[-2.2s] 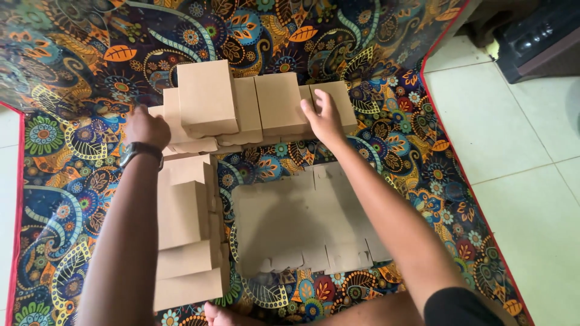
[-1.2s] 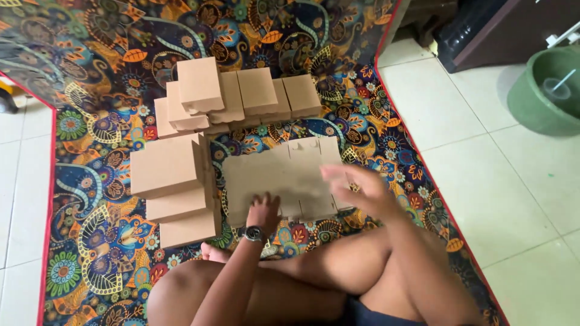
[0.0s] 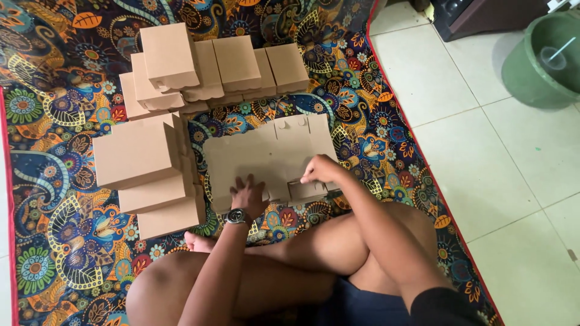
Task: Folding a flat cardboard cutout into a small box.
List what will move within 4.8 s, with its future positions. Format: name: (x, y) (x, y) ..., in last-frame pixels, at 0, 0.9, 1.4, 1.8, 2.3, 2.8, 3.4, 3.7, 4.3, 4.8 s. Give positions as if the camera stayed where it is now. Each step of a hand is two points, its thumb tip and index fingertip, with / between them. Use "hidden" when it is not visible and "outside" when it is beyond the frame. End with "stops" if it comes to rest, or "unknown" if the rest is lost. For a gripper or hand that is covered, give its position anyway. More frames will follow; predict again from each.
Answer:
brown die-cut cardboard box blank: (270, 162) (272, 162) (275, 160) (289, 157) (313, 134) (292, 163) (274, 154) (270, 158) stops
left hand: (267, 202)/(264, 186) (267, 201)/(264, 186) (315, 200)/(306, 209) (288, 200)/(280, 204) (285, 204)/(279, 183) (254, 173)/(259, 176) (247, 181)/(238, 176) (258, 177)/(264, 175) (285, 200)/(283, 178) (287, 199)/(282, 178)
right hand: (302, 182)/(305, 179) (305, 186)/(303, 181) (308, 168)/(310, 168) (317, 177)/(311, 171) (340, 143)/(343, 150) (272, 190)/(276, 185) (310, 171)/(322, 159) (306, 184)/(292, 166) (305, 178)/(296, 167) (306, 184)/(304, 180)

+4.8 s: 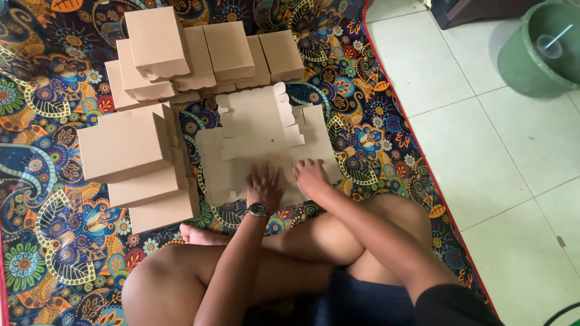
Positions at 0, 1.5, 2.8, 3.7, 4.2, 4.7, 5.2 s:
brown die-cut cardboard box blank: (264, 147) (262, 148) (261, 145) (263, 148) (272, 174) (268, 169) (268, 167)
left hand: (283, 190)/(278, 169) (284, 194)/(276, 169) (253, 193)/(244, 175) (259, 190)/(249, 182) (247, 194)/(242, 193) (258, 179)/(252, 176) (275, 185)/(258, 171)
right hand: (302, 175)/(300, 171) (304, 208)/(303, 206) (273, 196)/(270, 175) (289, 167)/(291, 165) (307, 168)/(309, 171) (295, 173)/(287, 166) (286, 172)/(285, 167)

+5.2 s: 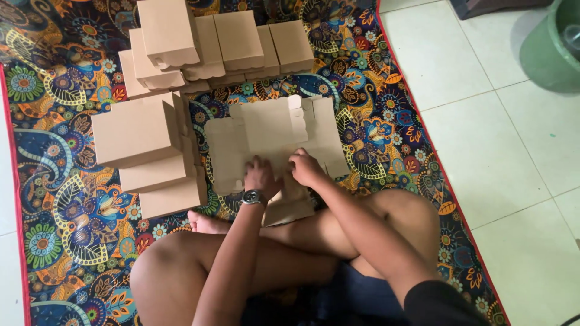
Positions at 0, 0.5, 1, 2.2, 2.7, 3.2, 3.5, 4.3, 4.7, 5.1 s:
brown die-cut cardboard box blank: (275, 160) (287, 184) (283, 182) (282, 187) (287, 183) (283, 179) (285, 179) (280, 170) (282, 170) (284, 167)
left hand: (281, 178)/(264, 164) (265, 172)/(256, 185) (259, 164)/(259, 160) (259, 154)/(250, 143) (258, 139)/(245, 130) (243, 141)/(248, 132) (252, 145)/(252, 137) (251, 144)/(252, 138) (267, 159)/(268, 146) (273, 163)/(272, 150)
right hand: (292, 166)/(291, 161) (308, 171)/(309, 170) (305, 157)/(294, 150) (282, 151)/(287, 135) (297, 140)/(293, 119) (301, 130)/(294, 121) (307, 136)/(294, 128) (300, 131)/(300, 133) (298, 160)/(291, 148) (266, 145)/(273, 142)

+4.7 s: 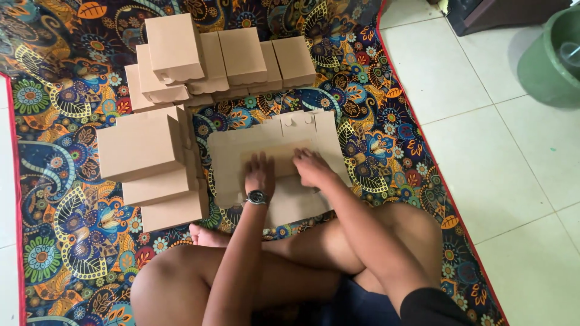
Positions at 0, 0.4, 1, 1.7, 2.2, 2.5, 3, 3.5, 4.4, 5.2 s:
brown die-cut cardboard box blank: (285, 181) (286, 178) (284, 165) (282, 177) (284, 177) (289, 167) (286, 203) (279, 211) (285, 211) (279, 150)
left hand: (270, 170)/(271, 157) (276, 174)/(274, 160) (262, 163)/(269, 146) (282, 200)/(276, 190) (278, 196)/(276, 183) (270, 172)/(276, 151) (282, 236)/(283, 228) (292, 245)/(286, 229) (270, 204)/(263, 187) (265, 191)/(270, 182)
right hand: (301, 171)/(293, 159) (269, 156)/(276, 154) (346, 114)/(341, 117) (254, 176)/(262, 167) (310, 147)/(317, 152) (353, 110)/(352, 110) (289, 160)/(294, 162) (278, 193)/(280, 181) (294, 188)/(283, 183) (291, 194)/(280, 186)

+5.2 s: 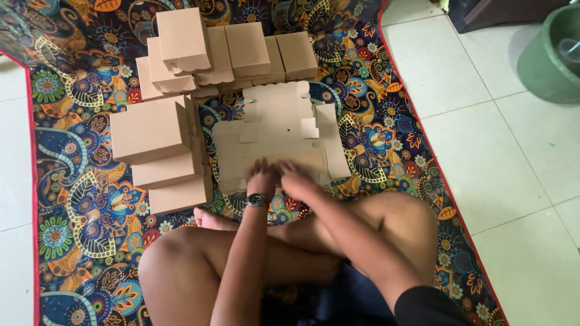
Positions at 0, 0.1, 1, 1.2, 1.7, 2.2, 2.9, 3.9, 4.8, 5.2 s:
brown die-cut cardboard box blank: (281, 138) (280, 139) (282, 139) (281, 139) (277, 136) (289, 136) (290, 135) (270, 132) stops
left hand: (266, 177)/(272, 168) (268, 181)/(271, 168) (251, 168)/(240, 168) (248, 161)/(242, 165) (243, 171)/(246, 168) (266, 170)/(262, 162) (279, 168)/(278, 165) (277, 160)/(273, 153) (280, 163)/(285, 156) (280, 166)/(280, 149)
right hand: (291, 179)/(281, 172) (287, 187)/(280, 180) (282, 172)/(273, 152) (269, 175)/(264, 165) (278, 163)/(281, 171) (277, 170)/(277, 169) (283, 169)/(277, 162) (297, 154)/(301, 147) (289, 153)/(292, 150) (289, 161)/(290, 156)

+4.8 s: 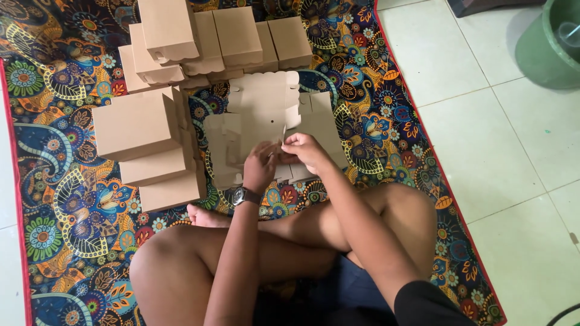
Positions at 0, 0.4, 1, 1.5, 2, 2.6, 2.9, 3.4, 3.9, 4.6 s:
brown die-cut cardboard box blank: (261, 125) (262, 127) (276, 135) (298, 128) (290, 137) (291, 138) (289, 140) (262, 125) (253, 133) (253, 140)
left hand: (274, 156)/(279, 148) (274, 160)/(273, 141) (280, 153)/(251, 128) (277, 144)/(271, 140) (263, 144)/(263, 149) (270, 146)/(265, 144) (270, 146)/(269, 136) (237, 136)/(236, 132) (265, 129)/(258, 137) (255, 139)/(250, 128)
right hand: (283, 145)/(286, 141) (284, 153)/(284, 148) (301, 138)/(310, 132) (292, 126)/(292, 124) (273, 147)/(272, 144) (274, 148)/(271, 145) (274, 148)/(272, 145) (290, 122)/(312, 115) (277, 145)/(277, 143) (291, 141)/(286, 138)

